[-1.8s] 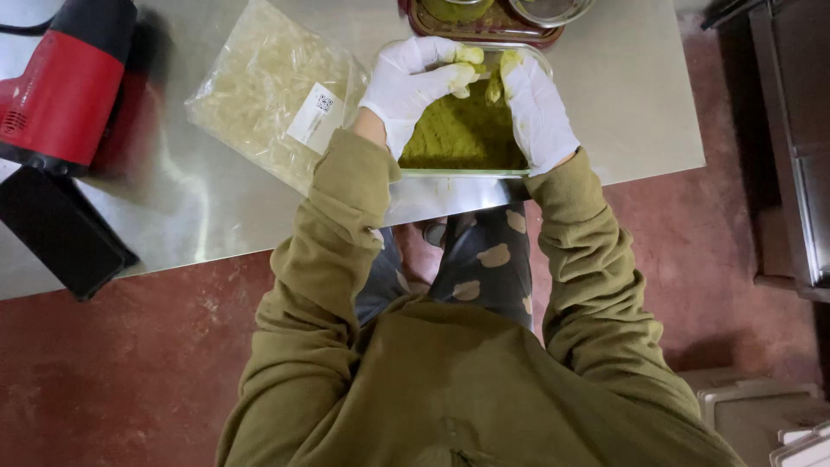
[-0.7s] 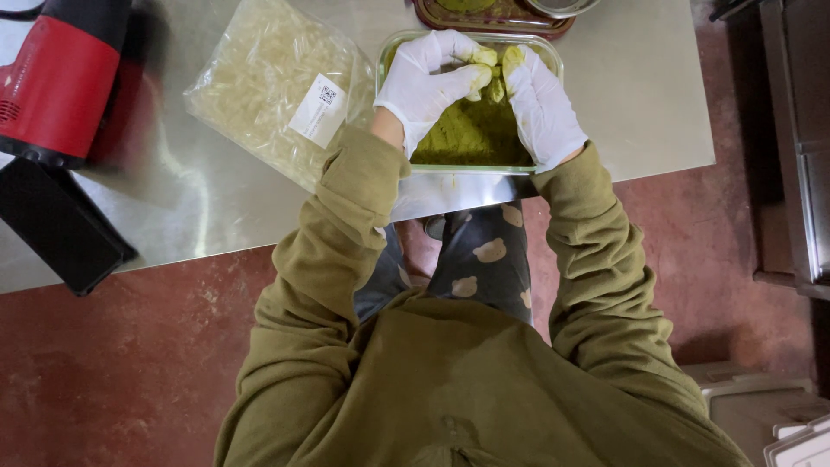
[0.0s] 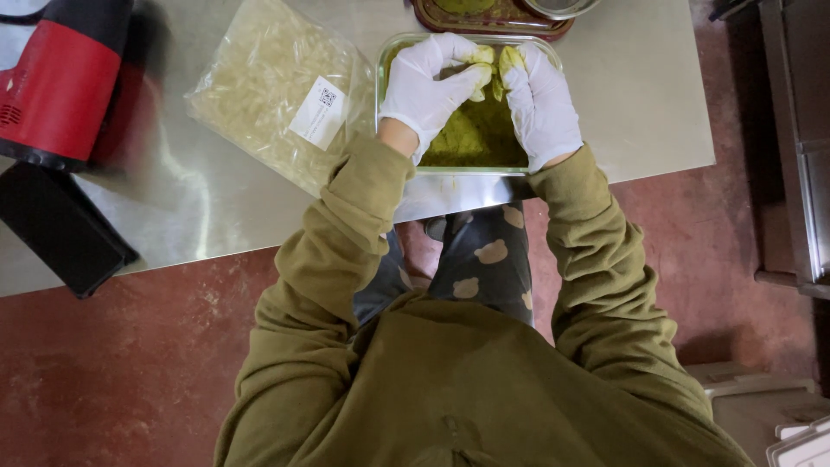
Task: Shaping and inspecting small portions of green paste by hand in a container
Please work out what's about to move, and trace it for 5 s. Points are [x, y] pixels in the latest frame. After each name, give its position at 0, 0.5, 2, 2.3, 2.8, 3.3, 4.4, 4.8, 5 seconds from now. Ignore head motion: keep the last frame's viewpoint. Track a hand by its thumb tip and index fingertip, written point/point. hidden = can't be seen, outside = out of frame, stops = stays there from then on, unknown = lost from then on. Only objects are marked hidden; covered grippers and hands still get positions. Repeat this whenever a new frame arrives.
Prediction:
small capsule: [495, 69] [495, 70] [497, 68] [500, 70] [498, 70] [506, 85] [510, 79] stops
left hand: [486, 72]/[487, 58] [487, 74]/[483, 60] [486, 71]/[491, 56] [487, 72]/[493, 57] [486, 73]/[496, 60] [495, 95]/[499, 76] [497, 89]/[499, 76] [499, 81]/[501, 72] [503, 82]/[504, 71]
right hand: [509, 64]/[504, 82] [508, 66]/[491, 41] [511, 60]/[492, 69] [513, 61]/[491, 67] [505, 64]/[498, 91] [512, 64]/[492, 86] [520, 59]/[508, 85] [523, 54]/[498, 70] [522, 53]/[508, 77]

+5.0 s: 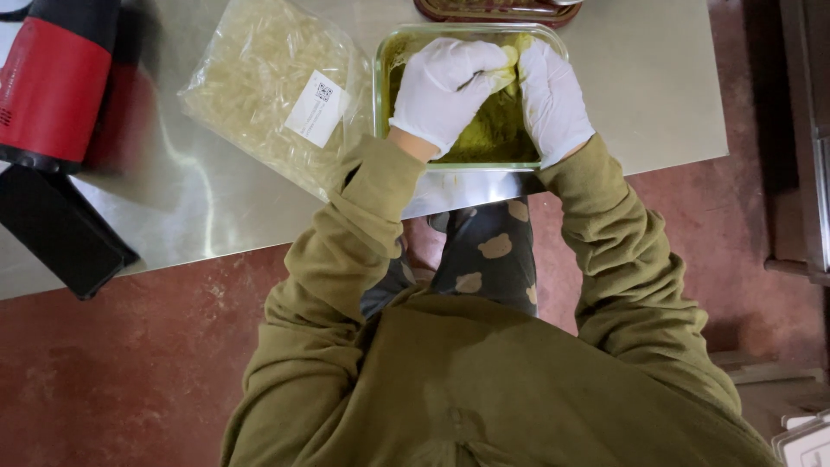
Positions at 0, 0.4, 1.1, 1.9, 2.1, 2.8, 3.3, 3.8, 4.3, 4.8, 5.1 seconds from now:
small capsule: [514, 66] [507, 56] [498, 48] hidden hidden hidden hidden hidden hidden hidden hidden
left hand: [506, 74]/[507, 62] [491, 59]/[496, 37] [486, 51]/[498, 33] [496, 71]/[510, 21] [496, 73]/[510, 15] [499, 81]/[505, 25] [491, 64]/[498, 19] [475, 61]/[502, 27] [475, 71]/[500, 44] [466, 75]/[495, 52] [476, 76]/[497, 48]
right hand: [525, 43]/[511, 68] [519, 44]/[505, 87] [506, 54]/[489, 33] [516, 55]/[496, 44] [516, 52]/[495, 33] [511, 58]/[495, 37] [504, 55]/[501, 73] [496, 76]/[481, 68] [486, 80]/[483, 80] [490, 91]/[491, 80] [493, 80]/[493, 86]

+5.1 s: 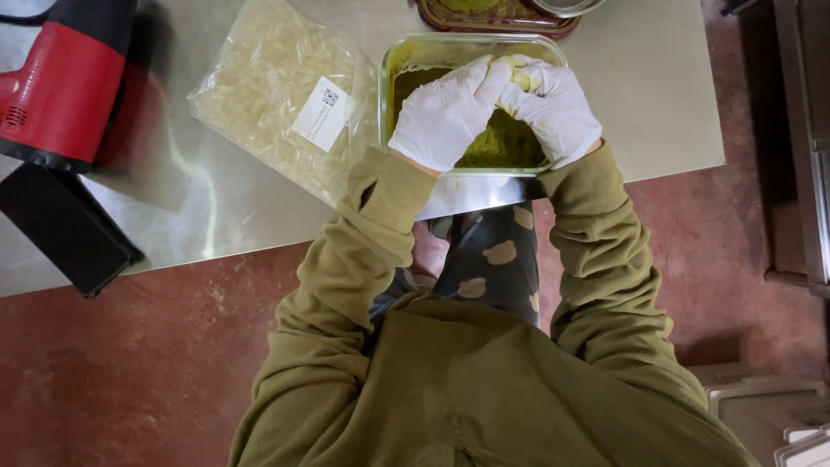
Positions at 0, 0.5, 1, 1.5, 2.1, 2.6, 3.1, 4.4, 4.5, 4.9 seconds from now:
small capsule: hidden hidden hidden [509, 67] [499, 83] [502, 71] [506, 80] [492, 16] hidden hidden
left hand: [480, 85]/[501, 58] [481, 79]/[502, 56] [502, 92]/[510, 42] [495, 82]/[496, 49] [490, 89]/[493, 73] [483, 73]/[500, 51] [491, 83]/[505, 67] [486, 23]/[490, 2] outside outside
right hand: [497, 89]/[496, 94] [496, 86]/[495, 97] [509, 73]/[497, 87] [528, 68]/[507, 54] [509, 69]/[507, 88] [515, 64]/[494, 64] [517, 68]/[498, 60] [468, 103]/[479, 134] [468, 106]/[482, 134] [476, 111]/[458, 98]

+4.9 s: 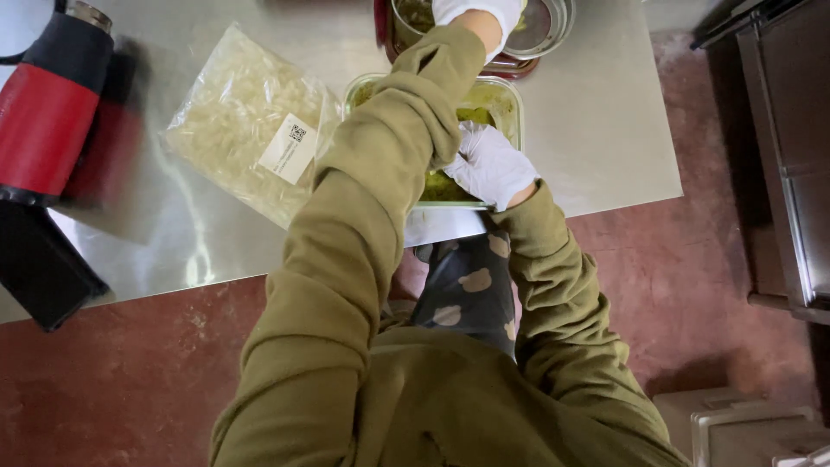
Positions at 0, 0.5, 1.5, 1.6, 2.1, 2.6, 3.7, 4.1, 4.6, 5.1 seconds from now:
small capsule: hidden hidden hidden hidden [339, 210] [411, 145] [426, 137] [426, 139] [427, 132] [433, 127]
left hand: [469, 12]/[467, 21] [384, 59]/[387, 58] [332, 209]/[337, 209] [345, 195]/[334, 217] [346, 210]/[330, 215] [407, 155]/[393, 149] [417, 149]/[421, 135] [421, 148]/[422, 137] [417, 138]/[420, 125] [408, 137]/[404, 141]
right hand: [430, 147]/[416, 133] [433, 123]/[420, 142] [410, 156]/[437, 169] [407, 192]/[423, 189] [408, 184]/[435, 188] [418, 158]/[418, 150] [427, 142]/[444, 149] [429, 137]/[438, 151] [436, 127]/[446, 149] [445, 114]/[441, 118]

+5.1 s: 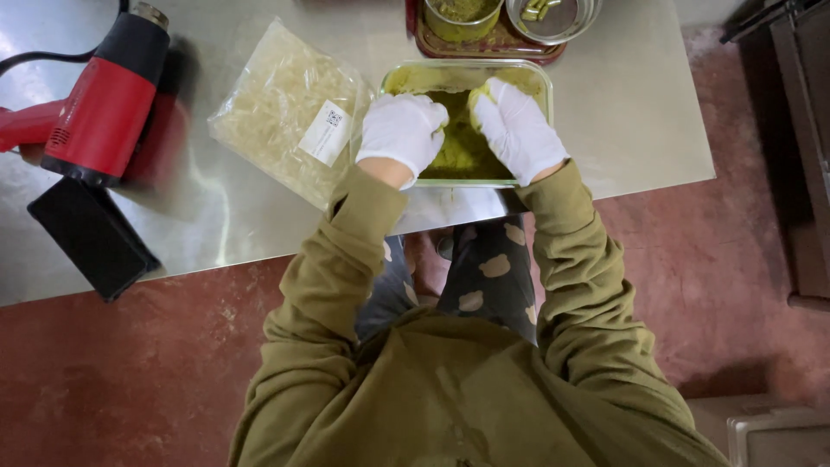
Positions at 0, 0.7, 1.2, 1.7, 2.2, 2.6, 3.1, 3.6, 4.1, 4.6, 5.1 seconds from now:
small capsule: [465, 113] [470, 110] [474, 110] [489, 109] [490, 116] [437, 117] hidden hidden hidden hidden hidden
left hand: [438, 127]/[434, 132] [464, 118]/[463, 100] [466, 114]/[472, 92] [492, 113]/[478, 82] [482, 97]/[481, 81] [437, 119]/[427, 118] [412, 147]/[410, 143] [410, 151]/[407, 157] [415, 157]/[406, 155] [433, 160]/[412, 147] [424, 166]/[420, 153]
right hand: [476, 100]/[472, 105] [480, 101]/[477, 113] [487, 96]/[478, 90] [489, 86]/[481, 98] [490, 89]/[481, 99] [468, 105]/[457, 97] [444, 136]/[459, 115] [443, 136]/[444, 113] [444, 124]/[450, 111] [475, 115]/[466, 105] [443, 109]/[482, 89]

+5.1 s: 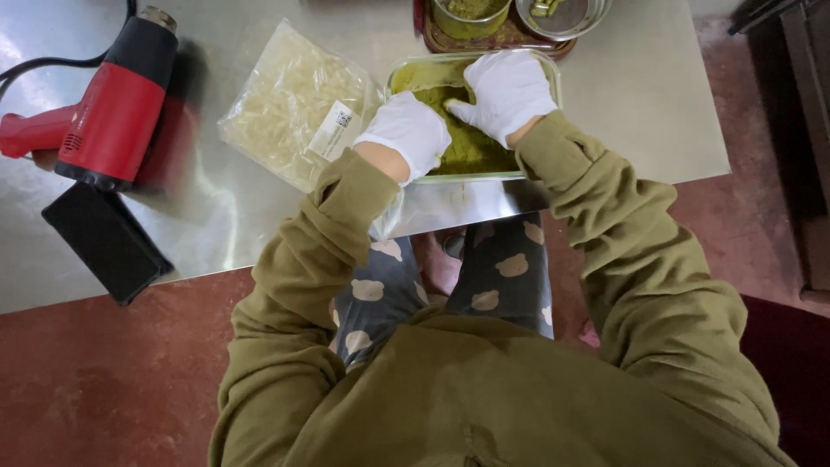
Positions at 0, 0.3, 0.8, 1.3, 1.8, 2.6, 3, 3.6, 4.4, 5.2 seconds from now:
left hand: [430, 163]/[425, 151] [420, 160]/[420, 155] [417, 153]/[418, 154] [463, 158]/[473, 164] [450, 143]/[443, 159] [496, 149]/[487, 151] [503, 150]/[489, 157] [513, 163]/[502, 168] [516, 158]/[511, 163] [518, 158]/[524, 156]
right hand: [449, 106]/[487, 84] [438, 108]/[482, 107] [472, 105]/[483, 112] [489, 104]/[519, 91] [492, 98]/[518, 88] [496, 99]/[521, 83] [504, 84]/[528, 69] [510, 75]/[536, 69] [517, 71]/[538, 66] [518, 68]/[543, 64]

